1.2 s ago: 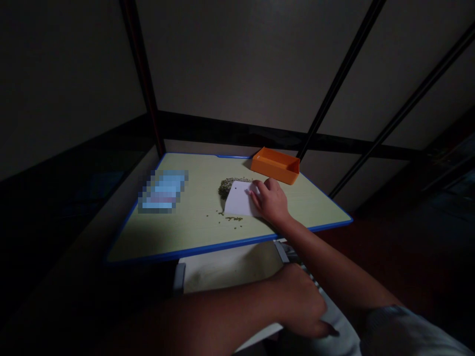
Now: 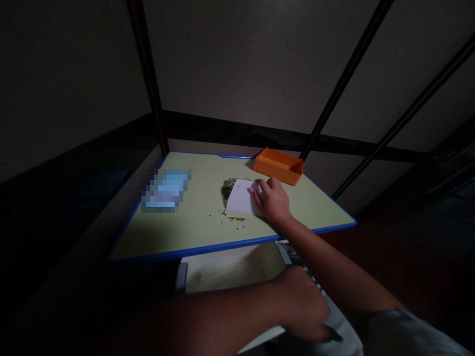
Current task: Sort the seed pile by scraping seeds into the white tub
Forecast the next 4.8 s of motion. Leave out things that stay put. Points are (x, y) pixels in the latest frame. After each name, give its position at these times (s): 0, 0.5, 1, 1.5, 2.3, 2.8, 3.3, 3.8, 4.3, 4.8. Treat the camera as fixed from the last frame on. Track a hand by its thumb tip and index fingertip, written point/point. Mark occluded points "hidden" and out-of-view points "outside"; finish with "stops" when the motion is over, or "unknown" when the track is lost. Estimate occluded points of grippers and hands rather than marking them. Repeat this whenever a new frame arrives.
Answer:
white plastic scraper: (243, 198) (242, 198) (240, 197) (240, 198) (225, 199) (224, 205) (224, 213) (230, 219) stops
left hand: (339, 348)/(315, 316) (339, 349)/(312, 318) (336, 348)/(310, 319) (335, 350)/(308, 319) (332, 344)/(315, 322) (329, 337)/(310, 322) (339, 350)/(312, 326) outside/(333, 331) outside/(320, 334) outside/(320, 336)
right hand: (252, 190)/(256, 183) (251, 189)/(254, 184) (250, 189)/(252, 185) (250, 190)/(252, 185) (233, 188)/(237, 186) (230, 194)/(233, 189) (231, 202)/(234, 197) (236, 207)/(237, 201) stops

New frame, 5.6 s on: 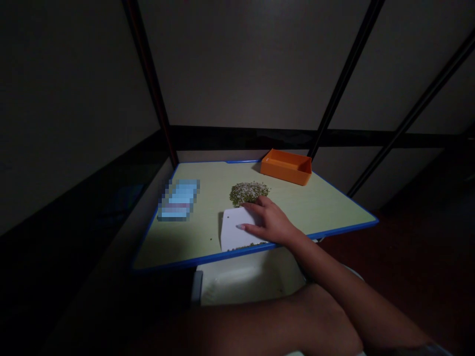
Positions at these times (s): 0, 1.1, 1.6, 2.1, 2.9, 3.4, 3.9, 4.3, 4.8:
white plastic scraper: (240, 227) (243, 225) (243, 225) (245, 227) (248, 216) (229, 216) (231, 228) (243, 235) (285, 195)
left hand: outside/(343, 347) outside/(350, 348) outside/(349, 350) outside/(353, 350) outside/(349, 352) outside/(339, 346) outside/(342, 347) outside/(341, 343) outside/(337, 338)
right hand: (241, 227)/(241, 205) (243, 233)/(246, 206) (244, 234)/(245, 205) (244, 234)/(245, 206) (260, 201)/(262, 202) (241, 200)/(242, 199) (237, 209)/(236, 206) (248, 218)/(249, 213) (299, 181)/(304, 187)

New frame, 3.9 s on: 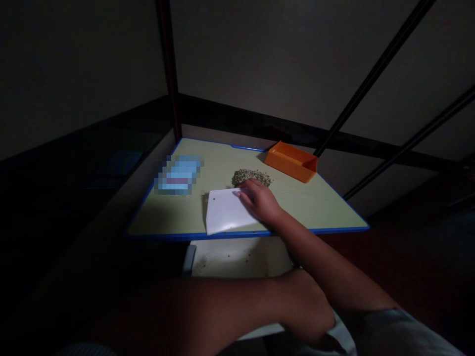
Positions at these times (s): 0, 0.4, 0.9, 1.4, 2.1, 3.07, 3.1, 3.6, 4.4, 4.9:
white plastic scraper: (229, 211) (241, 219) (287, 189) (278, 182) (255, 175) (246, 191) (246, 191) (276, 177) (288, 199) (282, 199)
left hand: outside/(315, 330) outside/(314, 327) (340, 354)/(311, 322) (329, 348)/(307, 319) (325, 350)/(307, 321) (330, 350)/(307, 319) (330, 350)/(307, 319) (338, 348)/(310, 317) (336, 345)/(311, 316) (336, 343)/(310, 314)
right hand: (238, 194)/(237, 191) (248, 203)/(249, 199) (305, 176)/(307, 184) (295, 169)/(296, 177) (271, 163)/(272, 168) (259, 174)/(261, 177) (259, 174)/(261, 177) (296, 166)/(295, 174) (294, 192)/(300, 191) (291, 193)/(294, 191)

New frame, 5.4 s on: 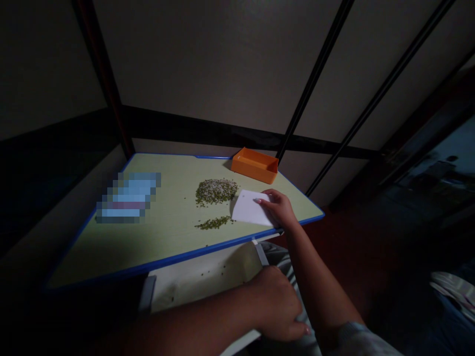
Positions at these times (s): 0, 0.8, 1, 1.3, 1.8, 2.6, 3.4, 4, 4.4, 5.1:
white plastic scraper: (252, 208) (247, 209) (247, 208) (247, 209) (249, 209) (246, 209) (246, 211) (245, 211) stops
right hand: (257, 200)/(261, 197) (253, 200)/(258, 198) (253, 201)/(258, 199) (253, 200)/(258, 198) (254, 202)/(259, 199) (251, 200)/(256, 198) (251, 201)/(254, 198) (249, 202)/(252, 199) stops

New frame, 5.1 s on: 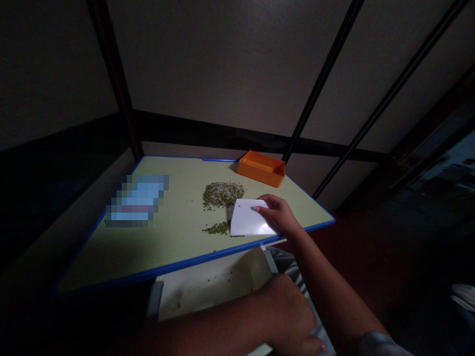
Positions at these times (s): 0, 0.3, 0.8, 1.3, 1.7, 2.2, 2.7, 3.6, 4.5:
white plastic scraper: (251, 218) (250, 218) (245, 221) (246, 224) (246, 223) (247, 223) (246, 221) (240, 223) (243, 227)
left hand: outside/(298, 329) (326, 355)/(300, 327) outside/(301, 333) outside/(309, 342) outside/(331, 306) (337, 352)/(342, 298) outside/(350, 315) outside/(355, 330) outside/(354, 329)
right hand: (254, 208)/(257, 203) (253, 210)/(255, 205) (250, 211)/(251, 206) (250, 213)/(249, 207) (249, 212)/(248, 204) (250, 213)/(248, 205) (250, 211)/(249, 203) (245, 211)/(244, 204) (249, 214)/(249, 206)

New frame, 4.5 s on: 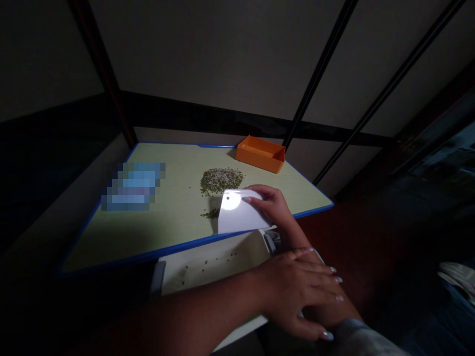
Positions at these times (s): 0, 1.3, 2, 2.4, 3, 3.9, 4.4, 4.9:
white plastic scraper: (240, 212) (249, 196) (247, 197) (247, 200) (248, 205) (252, 202) (250, 201) (247, 203)
left hand: (330, 342)/(343, 301) (329, 338)/(345, 295) (329, 337)/(343, 295) (328, 336)/(343, 295) (328, 330)/(342, 290) (326, 329)/(340, 291) (328, 327)/(344, 290) (327, 325)/(342, 284)
right hand: (246, 199)/(246, 192) (259, 186)/(259, 182) (255, 188)/(255, 182) (254, 190)/(253, 184) (255, 195)/(253, 189) (260, 191)/(259, 187) (257, 191)/(256, 187) (254, 193)/(253, 188)

